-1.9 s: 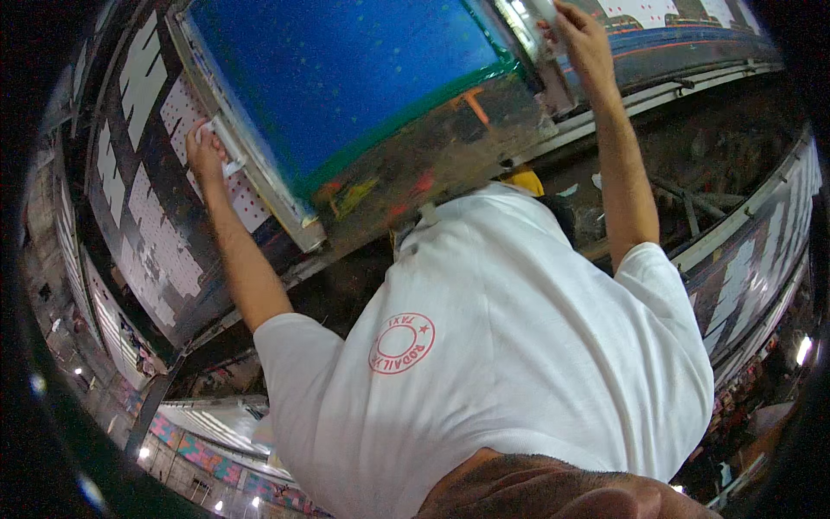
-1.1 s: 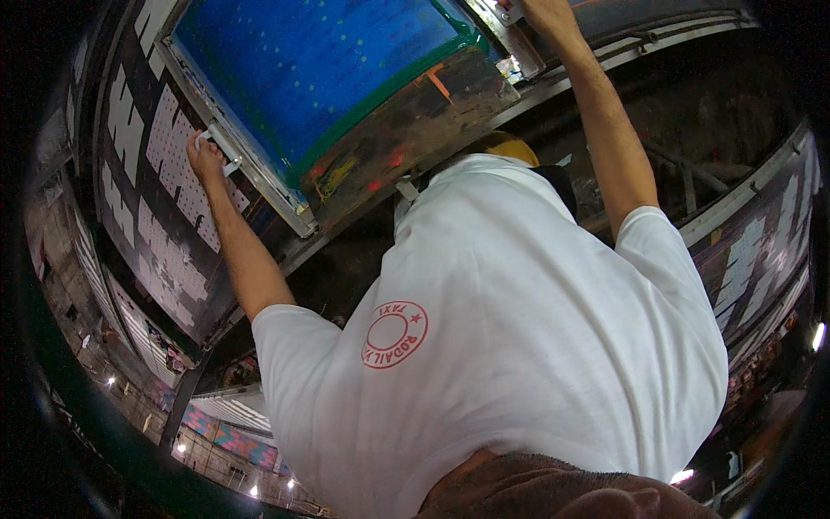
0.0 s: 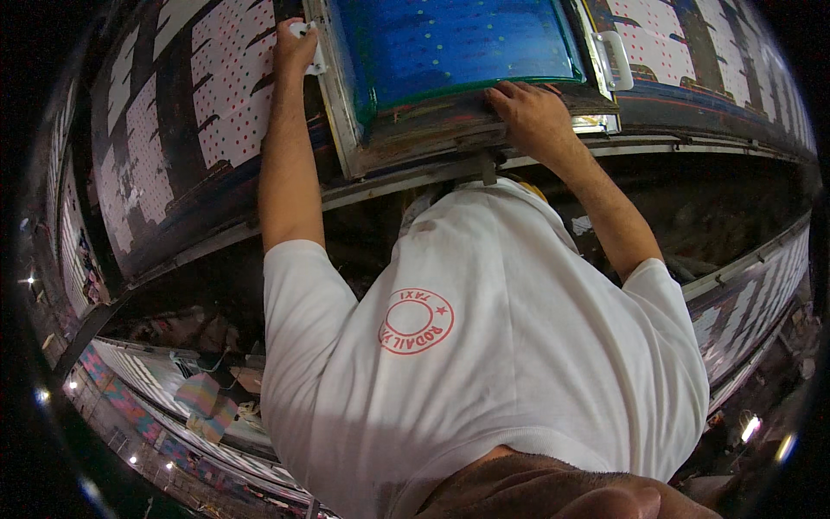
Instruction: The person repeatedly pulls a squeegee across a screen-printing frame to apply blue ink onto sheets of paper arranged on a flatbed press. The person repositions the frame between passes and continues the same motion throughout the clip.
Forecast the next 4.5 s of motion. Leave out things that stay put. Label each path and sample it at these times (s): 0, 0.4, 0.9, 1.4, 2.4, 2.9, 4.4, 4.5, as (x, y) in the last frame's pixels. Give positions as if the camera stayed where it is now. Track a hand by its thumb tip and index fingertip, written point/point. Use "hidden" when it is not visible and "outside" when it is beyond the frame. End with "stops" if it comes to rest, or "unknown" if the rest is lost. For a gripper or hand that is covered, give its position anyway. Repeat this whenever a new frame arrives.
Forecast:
metal screen-printing frame with blue mesh: (451, 26) (467, 27) (445, 25) (449, 31) (450, 32) (447, 27) (457, 10) (457, 7)
paint-stained wooden squeegee: (480, 117) (501, 110) (466, 8) (464, 13) (462, 24) (485, 94) (495, 141) (495, 141)
left hand: (316, 30)/(297, 24) (321, 27)/(303, 21) (321, 32)/(307, 24) (311, 47)/(301, 42) (315, 36)/(300, 35) (315, 29)/(301, 28) (295, 40)/(285, 46) (294, 39)/(284, 45)
right hand: (513, 122)/(489, 91) (526, 120)/(502, 87) outside outside (478, 13)/(471, 12) (499, 96)/(498, 88) (616, 59)/(610, 43) (618, 58)/(611, 42)

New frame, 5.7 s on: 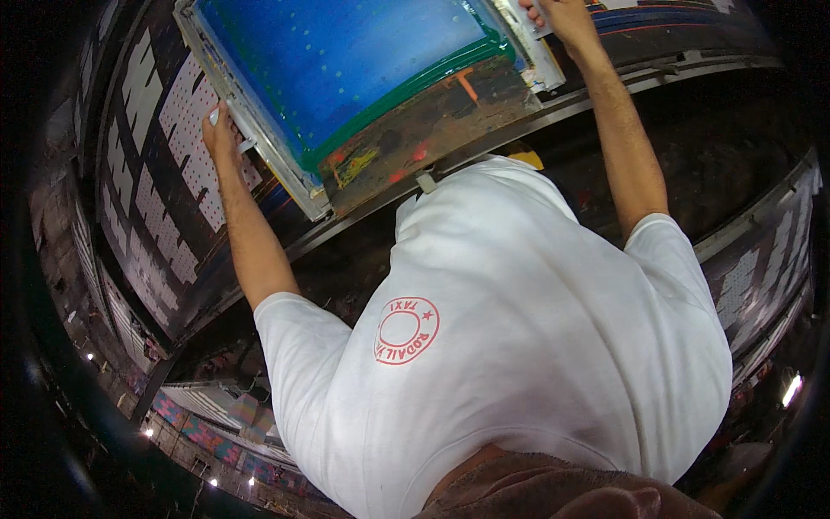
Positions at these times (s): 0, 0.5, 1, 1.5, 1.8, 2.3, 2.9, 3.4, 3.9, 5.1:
metal screen-printing frame with blue mesh: (357, 58) (356, 52) (378, 47) (374, 43) (373, 42) (352, 41) (357, 39) (355, 38) (364, 45) (368, 31)
paint-stained wooden squeegee: (425, 132) (425, 132) (423, 139) (433, 118) (435, 110) (370, 21) outside outside outside (425, 134)
left hand: (224, 101)/(221, 105) (232, 98)/(226, 103) (250, 99)/(234, 98) (255, 93)/(238, 91) (256, 91)/(239, 89) (256, 97)/(240, 96) (254, 110)/(240, 108) (254, 111)/(239, 110) (255, 103)/(240, 102) (237, 93)/(230, 100)
right hand: outside (539, 2)/outside (443, 157)/(416, 132) (447, 124)/(411, 102) (449, 113)/(411, 93) (366, 24)/(350, 17) outside outside outside (445, 148)/(409, 126)

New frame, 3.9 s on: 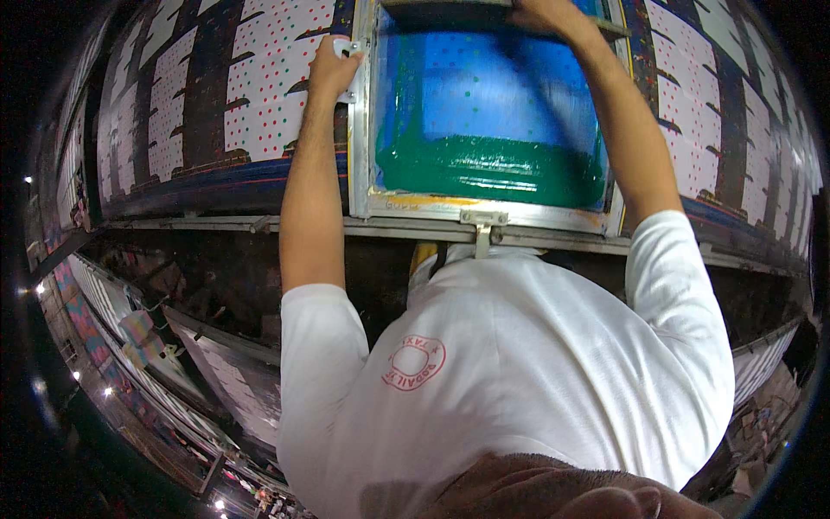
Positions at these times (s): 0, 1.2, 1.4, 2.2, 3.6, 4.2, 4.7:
metal screen-printing frame with blue mesh: (490, 84) (497, 73) (483, 64) (509, 62) (673, 147) (674, 147) (622, 126)
paint-stained wooden squeegee: (499, 17) (490, 197) (491, 202) (639, 213) stops
left hand: (360, 55)/(344, 43) (353, 33)/(336, 32) (342, 36)/(325, 34) (337, 35)/(338, 42) (584, 27)/(565, 30) (578, 34)/(558, 36) (557, 53)/(539, 34)
right hand: (517, 12)/(518, 8) (513, 228)/(502, 195) (525, 242)/(514, 214) (636, 167)/(631, 154) (727, 192)/(725, 179) (726, 198)/(723, 186) (734, 207)/(738, 197)

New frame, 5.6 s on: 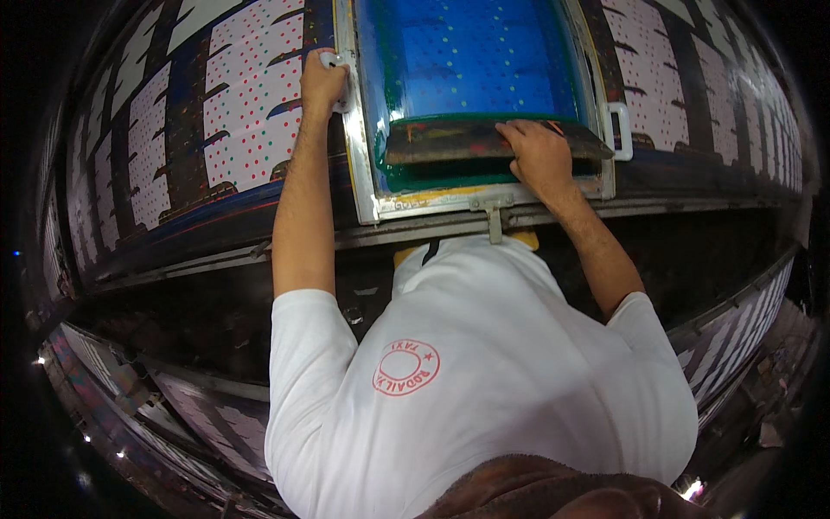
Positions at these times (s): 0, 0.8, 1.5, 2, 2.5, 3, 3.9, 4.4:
metal screen-printing frame with blue mesh: (473, 71) (470, 72) (466, 75) (477, 81) (478, 69) (449, 60) (494, 57) (606, 81)
paint-stained wooden squeegee: (495, 139) (481, 66) (466, 12) (497, 155) (498, 185) (504, 192) stops
left hand: (346, 66)/(330, 54) (336, 78)/(323, 69) (338, 72)/(323, 64) (343, 60)/(324, 54) (326, 47)/(316, 52) (302, 59)/(305, 64) (305, 59)/(312, 62) (449, 4)/(444, 2)
right hand: (517, 149)/(503, 125) outside (484, 10)/(477, 4) (519, 159)/(506, 142) (523, 196)/(502, 169) (570, 194)/(564, 166) (630, 133)/(623, 117) (692, 133)/(688, 122)

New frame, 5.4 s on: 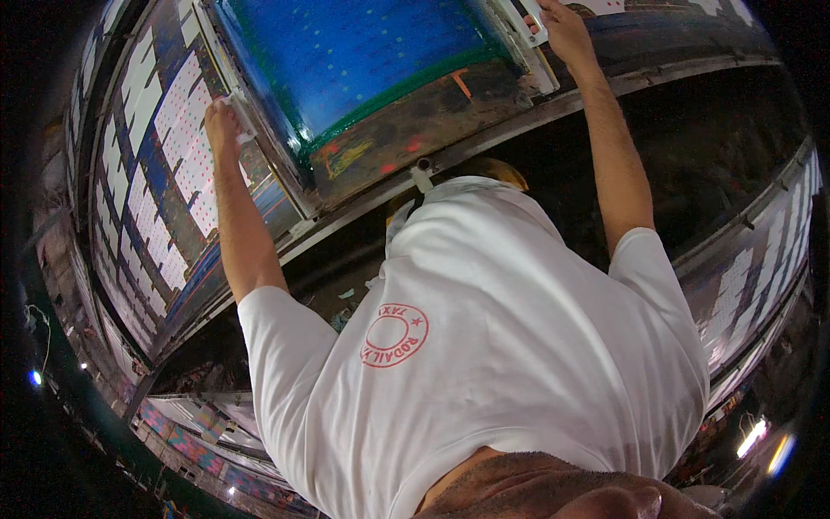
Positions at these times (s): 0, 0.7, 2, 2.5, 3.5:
metal screen-printing frame with blue mesh: (370, 45) (370, 45) (370, 44) (356, 31) (362, 41)
paint-stained wooden squeegee: (415, 130) (415, 130) (406, 97) outside hidden
left hand: (219, 101)/(227, 96) (241, 95)/(237, 94) (257, 90)/(244, 93) (255, 101)/(242, 100) (252, 107)/(242, 107)
right hand: (544, 11)/(536, 1) (503, 55)/(493, 30) (433, 94)/(396, 74) outside outside

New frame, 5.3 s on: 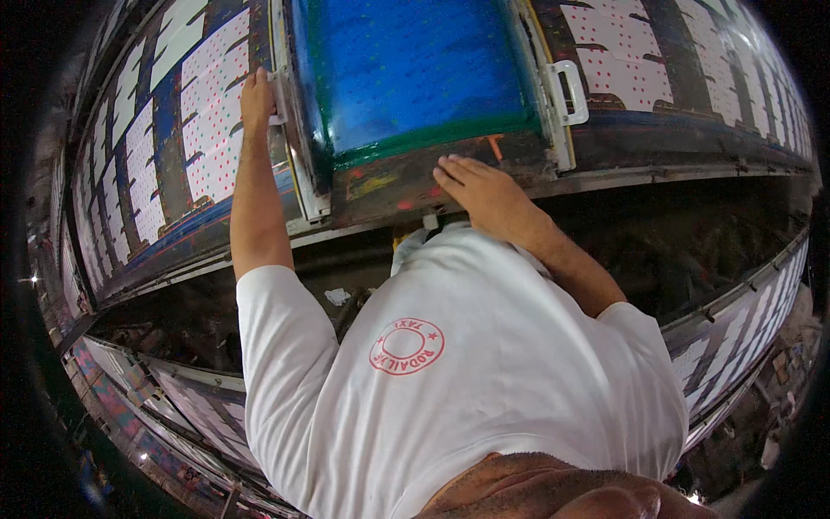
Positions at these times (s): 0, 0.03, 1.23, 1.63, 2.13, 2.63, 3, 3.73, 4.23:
metal screen-printing frame with blue mesh: (415, 65) (414, 64) (415, 43) (519, 32) (618, 65) (623, 66) (608, 63) (588, 51) (600, 55)
paint-stained wooden squeegee: (438, 178) (437, 179) (590, 151) (590, 151) (590, 151) (590, 151) (590, 151) (602, 141) (613, 137)
left hand: (261, 69)/(266, 78) (259, 69)/(263, 78) (251, 71)/(265, 75) outside/(327, 8) outside outside (476, 7)/(462, 1) (484, 18)/(464, 5) (490, 19)/(471, 4)
right hand: (468, 198)/(439, 169) (471, 201)/(441, 173) (584, 85)/(574, 77) (655, 77)/(645, 69) (702, 98)/(695, 91) (701, 103)/(693, 98) (694, 102)/(689, 94) (654, 154)/(644, 129) (666, 144)/(654, 120)

